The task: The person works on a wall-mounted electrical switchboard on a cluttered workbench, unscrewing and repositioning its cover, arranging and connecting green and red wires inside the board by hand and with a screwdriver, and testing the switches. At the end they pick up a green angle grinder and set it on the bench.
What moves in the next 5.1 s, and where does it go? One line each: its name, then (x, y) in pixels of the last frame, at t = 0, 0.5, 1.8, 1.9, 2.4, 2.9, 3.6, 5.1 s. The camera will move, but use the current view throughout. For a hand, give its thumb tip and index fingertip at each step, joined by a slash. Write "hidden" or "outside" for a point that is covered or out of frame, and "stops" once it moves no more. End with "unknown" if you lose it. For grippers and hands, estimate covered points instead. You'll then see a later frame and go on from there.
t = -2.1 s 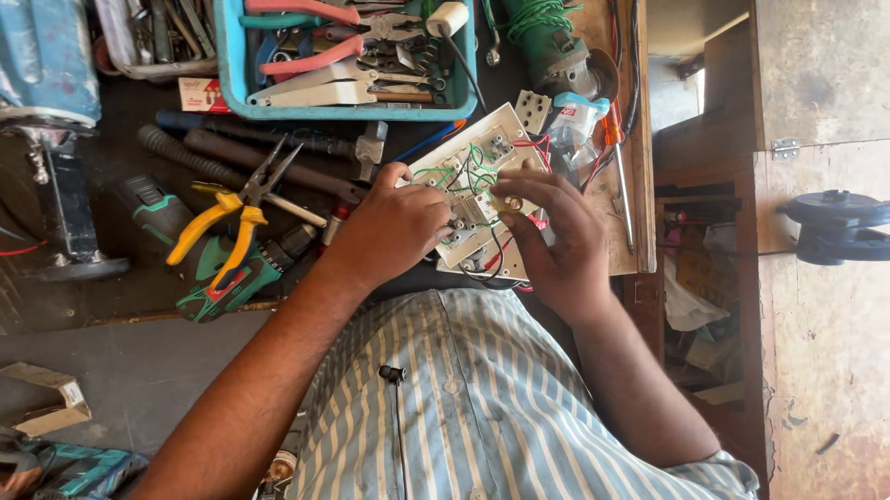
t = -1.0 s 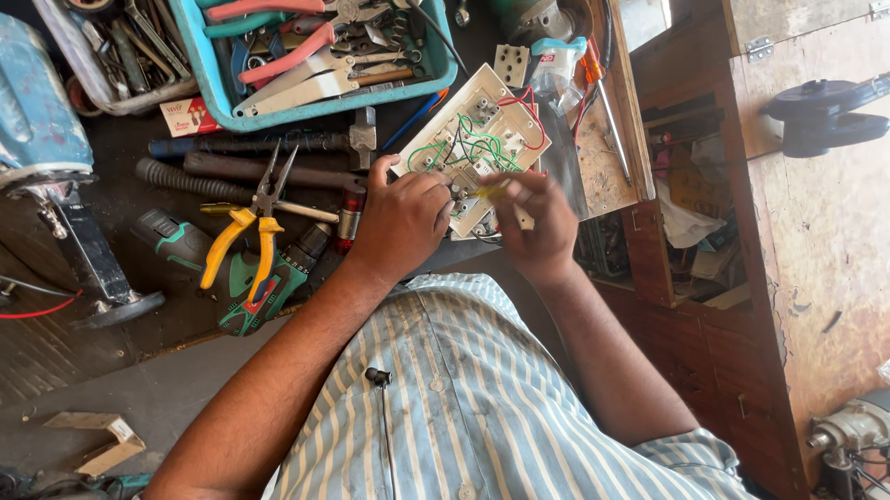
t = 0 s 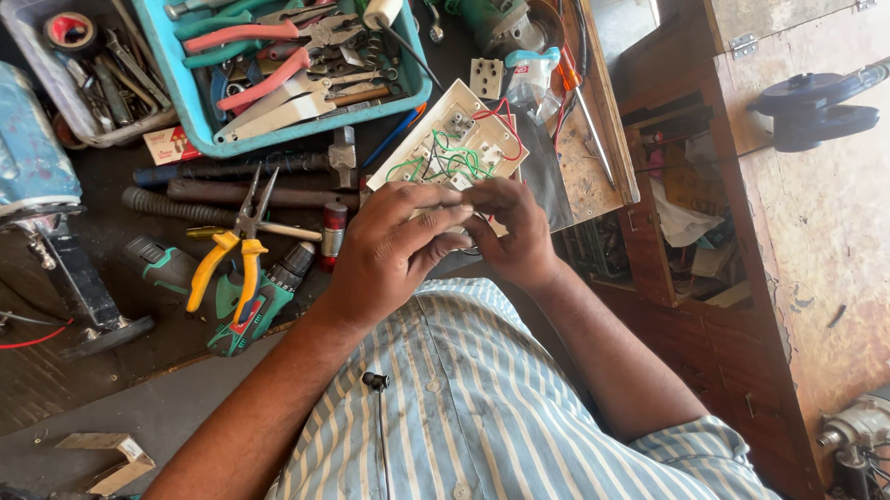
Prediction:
cream switchboard cover with sockets and wiring: (452, 156) (464, 150) (468, 152) (470, 152) (467, 151) (465, 150) (464, 149) (475, 151)
left hand: (466, 240)/(465, 209) (489, 210)/(471, 197) (490, 220)/(503, 187) (474, 215)/(500, 189) (482, 225)/(497, 190) (494, 221)/(502, 190) (481, 226)/(496, 197) (469, 216)/(477, 218)
right hand: (454, 207)/(471, 170) (453, 209)/(448, 173) (460, 227)/(459, 198) (462, 220)/(454, 201) (455, 223)/(460, 202) (455, 223)/(461, 196) (457, 217)/(467, 193) (525, 192)/(533, 178)

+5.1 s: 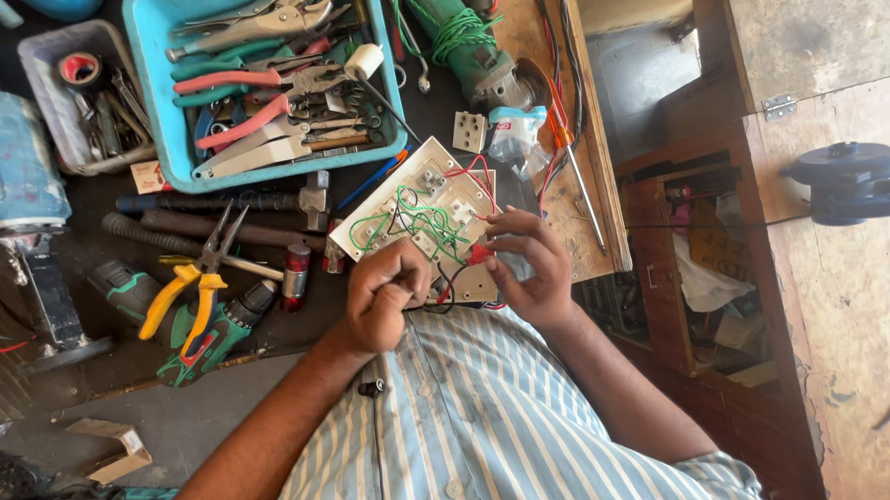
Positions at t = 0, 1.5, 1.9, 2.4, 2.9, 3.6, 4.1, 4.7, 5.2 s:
small yellow tester screwdriver: hidden hidden hidden hidden hidden (259, 332) (286, 310) (312, 289) (329, 292)
left hand: (405, 282)/(412, 286) (402, 281)/(385, 267) (387, 282)/(374, 278) (379, 286)/(368, 282) (335, 312)/(339, 299) (290, 328)/(309, 321) (321, 268)/(328, 244) (326, 286)/(325, 261) (354, 260)/(351, 263)
right hand: (479, 259)/(488, 245) (420, 324)/(487, 213) (403, 297)/(490, 212) (394, 314)/(484, 206) (450, 309)/(469, 281) (486, 284)/(487, 274) (477, 242)/(483, 231) (490, 212)/(486, 196) (499, 203)/(494, 192)

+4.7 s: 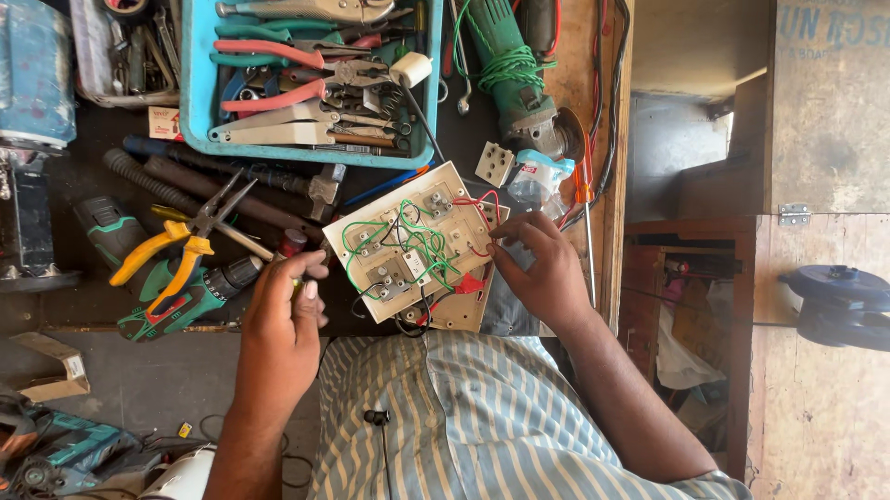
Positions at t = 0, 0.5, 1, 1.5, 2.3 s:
cream switchboard cover with sockets and wiring: (409, 242) (412, 243) (411, 248) (450, 250) (463, 297)
small yellow tester screwdriver: (299, 285) (314, 288) (309, 324) (358, 332) hidden
left hand: (314, 285)/(319, 260) (348, 263)/(344, 264) (352, 292)/(342, 276) (396, 310)/(382, 295) (421, 365)/(413, 351)
right hand: (495, 251)/(495, 234) (506, 244)/(503, 231) (510, 247)/(508, 233) (593, 228)/(592, 217) (522, 324)/(497, 306)

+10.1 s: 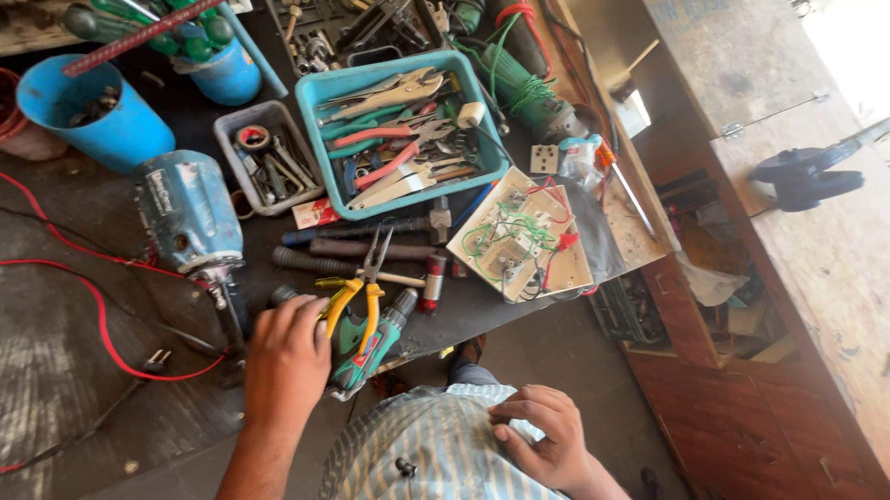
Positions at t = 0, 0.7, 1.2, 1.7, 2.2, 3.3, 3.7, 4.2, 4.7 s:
cream switchboard cover with sockets and wiring: (509, 233) (509, 233) (511, 233) (574, 219) (585, 243) (569, 237) stops
small yellow tester screwdriver: (328, 285) (312, 322) stops
left hand: (321, 325)/(319, 298) (448, 256)/(442, 239) (456, 247)/(447, 248) (578, 265)/(562, 264) (613, 309)/(615, 297) (529, 304)/(529, 288) (518, 360)/(515, 340) (466, 415)/(459, 389) (541, 189)/(552, 109)
right hand: (495, 428)/(495, 414) (577, 348)/(583, 342) (628, 302)/(632, 298) (668, 282)/(674, 279) (632, 310)/(638, 289) (634, 293)/(634, 279) (605, 328)/(604, 316) (593, 278)/(587, 267) (723, 269)/(756, 240)

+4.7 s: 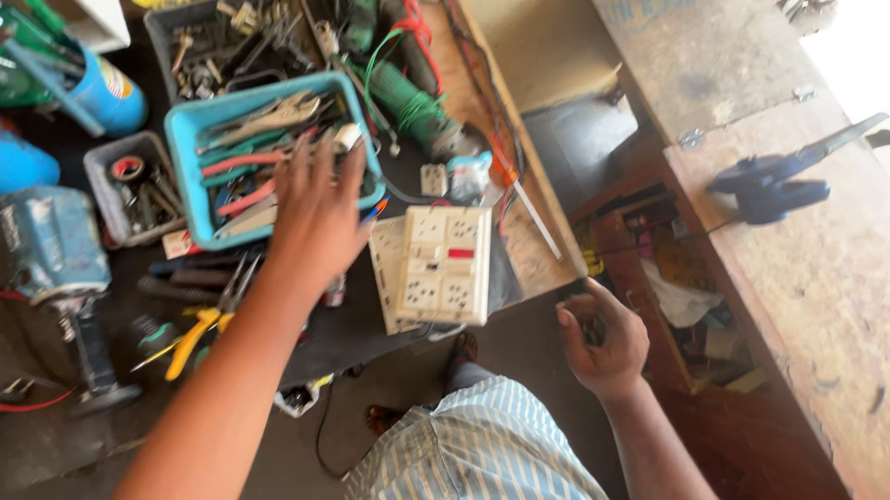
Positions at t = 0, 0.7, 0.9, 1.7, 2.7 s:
green angle grinder with green cord: (413, 111) (423, 117) (451, 121) (659, 138) (593, 451)
left hand: (373, 220)/(359, 138) (426, 134)/(464, 84) (452, 138)/(497, 91) (366, 184)/(374, 213) (332, 400)/(429, 330)
right hand: (566, 306)/(588, 277) (646, 278)/(675, 248) (586, 285)/(589, 258) (750, 136)/(688, 100) outside/(593, 410)

